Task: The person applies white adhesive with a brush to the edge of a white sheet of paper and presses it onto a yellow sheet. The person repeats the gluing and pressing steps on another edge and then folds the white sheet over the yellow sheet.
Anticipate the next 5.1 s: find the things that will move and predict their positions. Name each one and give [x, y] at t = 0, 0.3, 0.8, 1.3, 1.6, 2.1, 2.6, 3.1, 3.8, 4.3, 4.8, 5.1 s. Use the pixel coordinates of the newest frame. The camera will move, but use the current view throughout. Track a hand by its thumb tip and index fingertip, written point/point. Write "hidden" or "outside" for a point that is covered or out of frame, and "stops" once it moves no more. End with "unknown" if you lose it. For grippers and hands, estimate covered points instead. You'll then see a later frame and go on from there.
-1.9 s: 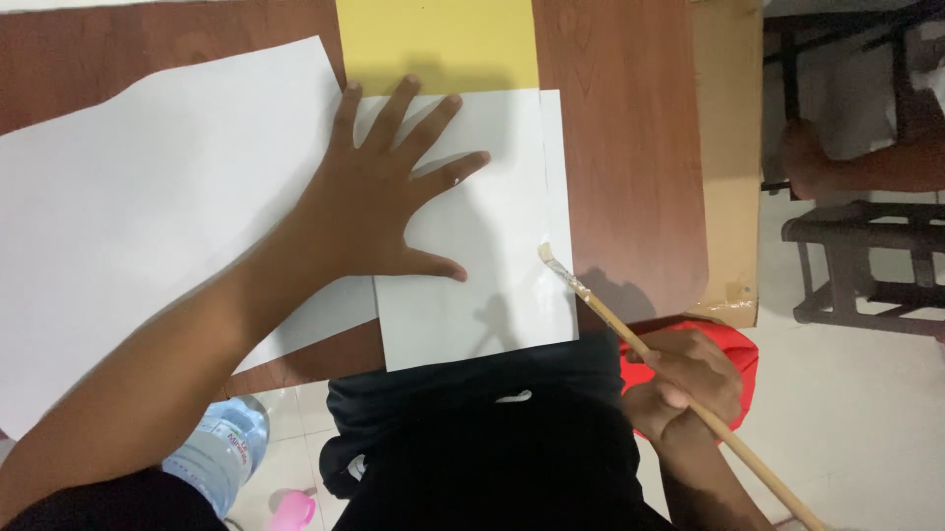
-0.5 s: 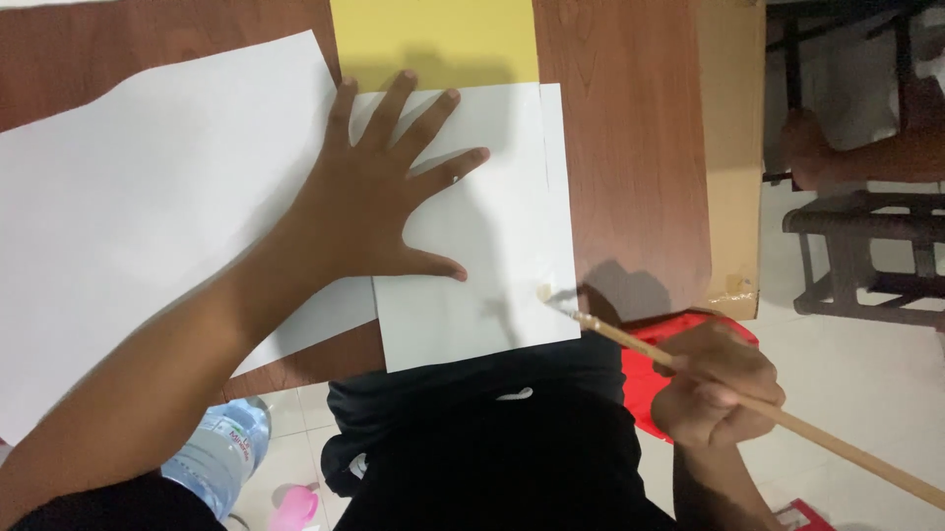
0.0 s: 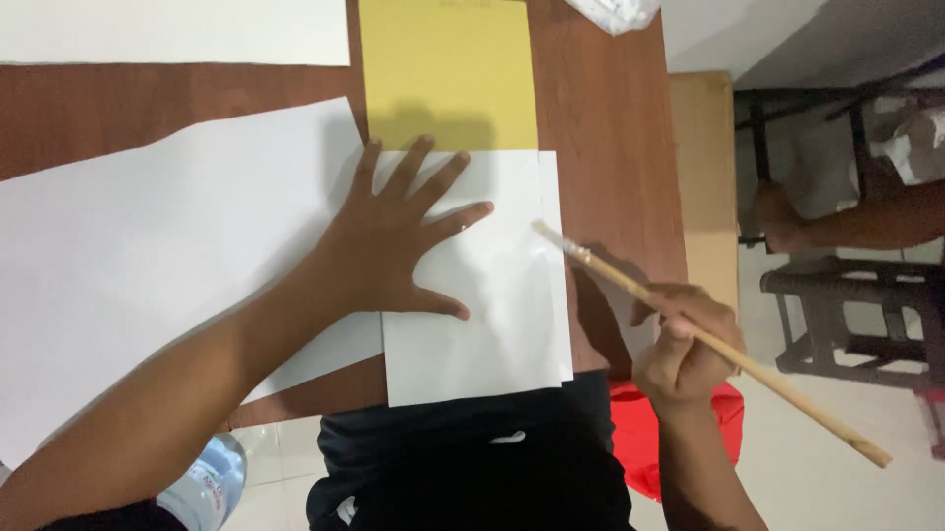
long wooden glue brush: [712, 342] [724, 396] [716, 401] [728, 306] [690, 276] [689, 256] [752, 224] outside outside stops
right hand: [680, 326]/[643, 312] [709, 385]/[679, 366] [689, 392]/[646, 364] [736, 312]/[709, 287] [653, 247]/[636, 242] [655, 238]/[636, 228] [833, 216]/[795, 228] outside [692, 29]/[670, 54] [597, 384]/[592, 381] [578, 388]/[565, 390] [567, 365]/[563, 372]

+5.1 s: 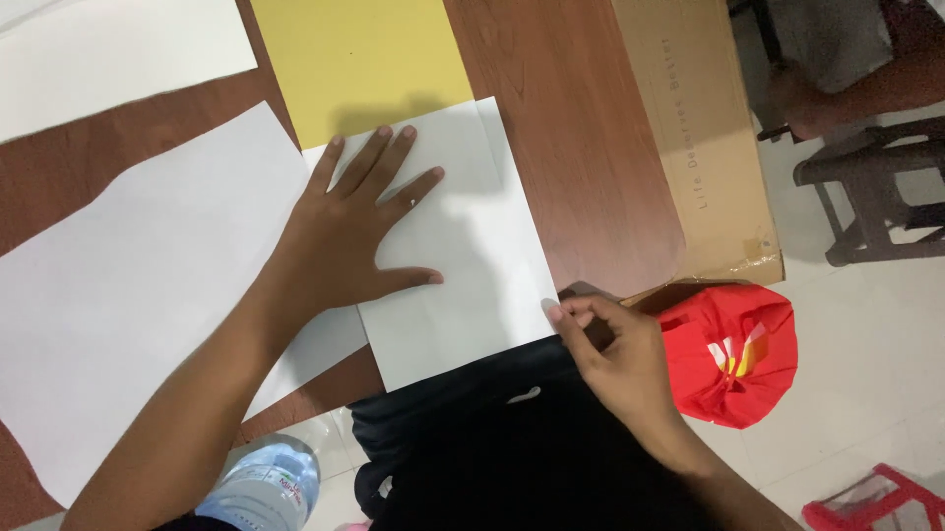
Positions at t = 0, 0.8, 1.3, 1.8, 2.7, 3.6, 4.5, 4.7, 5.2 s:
left hand: [441, 278]/[437, 171] [442, 278]/[434, 171] [443, 281]/[432, 172] [444, 279]/[433, 171] [443, 281]/[432, 173] [442, 283]/[433, 173] [418, 244]/[413, 160] [422, 208]/[414, 143] [484, 211]/[473, 128]
right hand: [552, 313]/[553, 320] [550, 253]/[543, 257] [529, 205]/[523, 143] [528, 213]/[493, 159] [513, 213]/[483, 155] [488, 221]/[467, 143] [492, 184]/[464, 145] [499, 184]/[471, 150] [489, 183]/[491, 156]

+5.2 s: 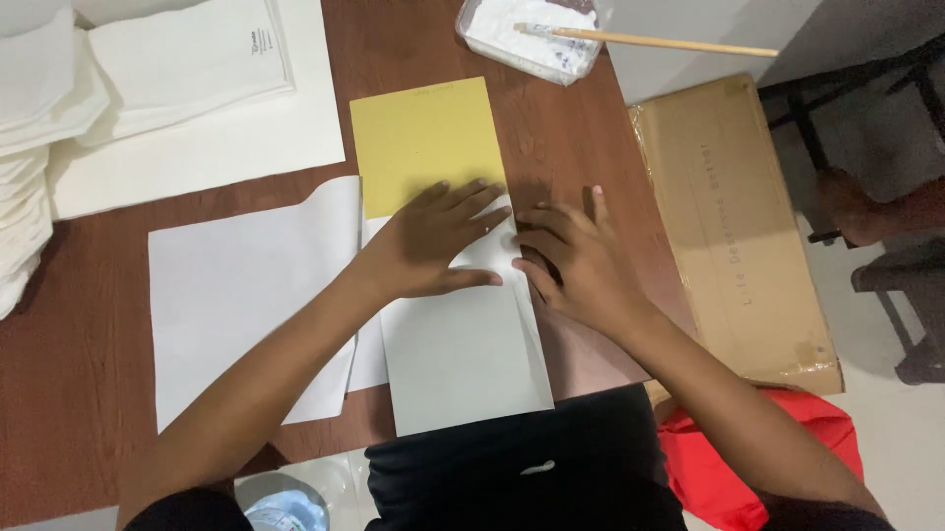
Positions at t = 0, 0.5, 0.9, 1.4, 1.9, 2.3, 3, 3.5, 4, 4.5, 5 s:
left hand: [506, 283]/[505, 214] [502, 271]/[505, 216] [501, 267]/[505, 217] [502, 268]/[504, 218] [501, 267]/[499, 217] [499, 267]/[500, 217] [493, 257]/[500, 214] [490, 245]/[498, 216] [489, 238]/[496, 215] stops
right hand: [514, 260]/[517, 238] [529, 278]/[510, 262] [542, 330]/[520, 300] [505, 419]/[518, 298] [486, 443]/[523, 304] [482, 474]/[509, 330] outside/[516, 403] [540, 404]/[520, 348] [544, 360]/[520, 321] [539, 353]/[517, 328] [539, 405]/[513, 369]

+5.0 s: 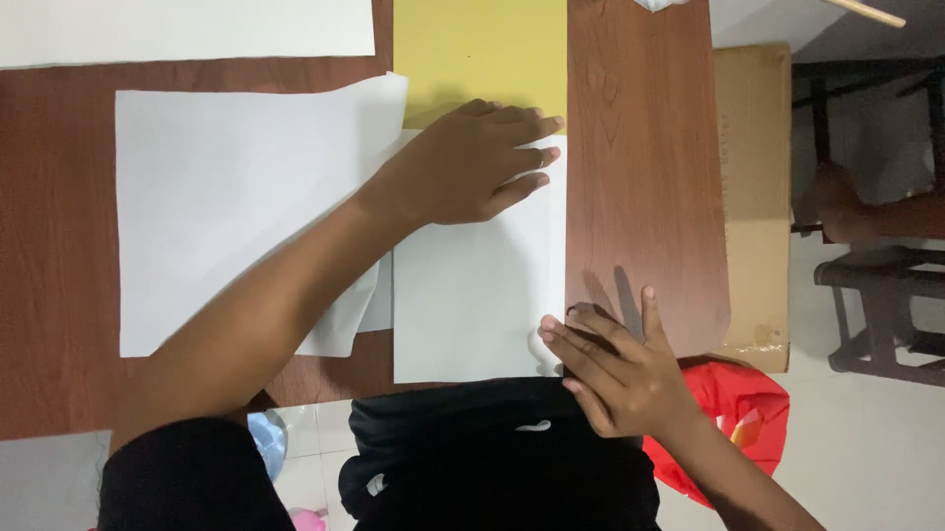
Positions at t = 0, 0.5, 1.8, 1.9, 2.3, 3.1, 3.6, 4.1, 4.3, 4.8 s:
left hand: [541, 180]/[550, 155] [537, 177]/[548, 154] [539, 181]/[550, 157] [539, 180]/[550, 157] [537, 180]/[551, 157] [532, 192]/[572, 142] [528, 198]/[575, 140] [530, 199]/[574, 127] [531, 198]/[572, 132] [527, 192]/[572, 152]
right hand: [571, 376]/[547, 334] [568, 423]/[548, 377] [566, 356]/[562, 319] [565, 363]/[562, 327] [545, 373]/[555, 335] [567, 346]/[564, 313] [557, 342]/[548, 299] [572, 321]/[567, 294] [572, 309]/[573, 286] [577, 293]/[587, 262]

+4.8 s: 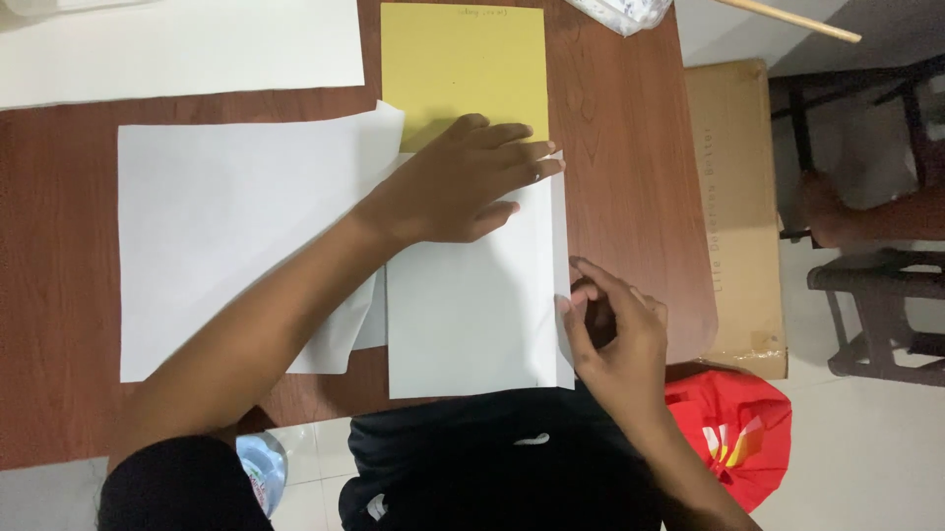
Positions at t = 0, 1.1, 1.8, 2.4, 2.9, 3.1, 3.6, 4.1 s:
folded white paper sheet: [478, 273] [481, 274] [482, 276] [453, 288] [405, 270] [402, 279] [423, 269] [533, 285]
yellow card sheet: [464, 74] [464, 74] [445, 41] [375, 40] [327, 40] [331, 34] [326, 48] [350, 1]
left hand: [513, 208]/[553, 169] [511, 207]/[547, 185] [477, 171]/[536, 156] [322, 114]/[363, 142] [189, 42]/[187, 68] [183, 52]/[174, 74] [221, 79]/[242, 117] [500, 104]/[514, 109]
right hand: [565, 303]/[572, 273] [570, 293]/[566, 295] [576, 300]/[578, 303] [579, 291]/[583, 304] [615, 290]/[609, 296] [615, 288]/[604, 290] [625, 291]/[623, 305] [631, 294]/[632, 315]

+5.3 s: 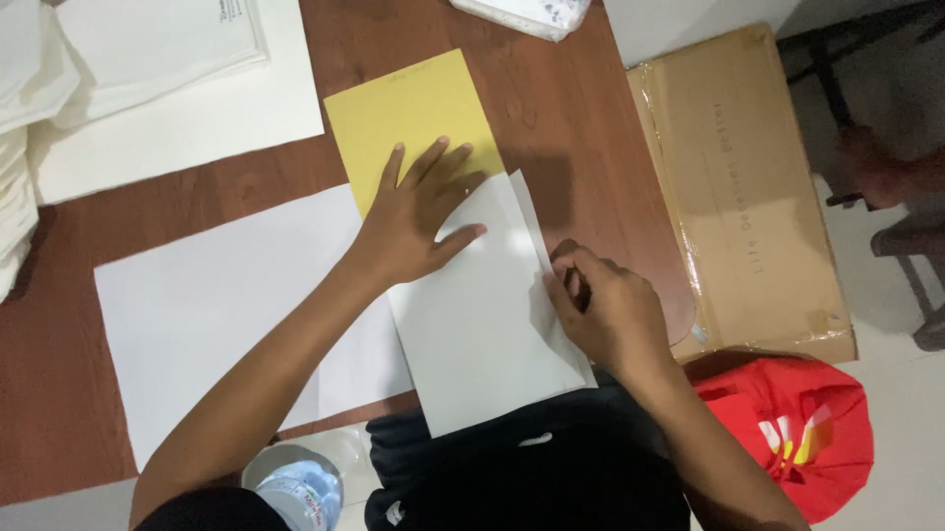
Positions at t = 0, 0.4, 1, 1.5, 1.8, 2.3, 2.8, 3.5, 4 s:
long wooden glue brush: [612, 8] [612, 8] [612, 8] [612, 8] [612, 8] hidden hidden outside outside
folded white paper sheet: [481, 307] [475, 306] [475, 306] [461, 307] [459, 307] [455, 297] [433, 279] [451, 290] [445, 288]
left hand: [486, 228]/[482, 180] [484, 254]/[485, 195] [483, 269]/[489, 199] [483, 272]/[487, 198] [483, 274]/[487, 192] [480, 245]/[491, 187] [457, 222]/[467, 163] [458, 222]/[458, 180] [452, 224]/[450, 181]
right hand: [554, 282]/[561, 274] [551, 277]/[560, 279] [556, 270]/[558, 274] [509, 293]/[499, 271] [525, 288]/[500, 262] [530, 337]/[524, 281] [540, 389]/[522, 353] outside/[631, 3] outside

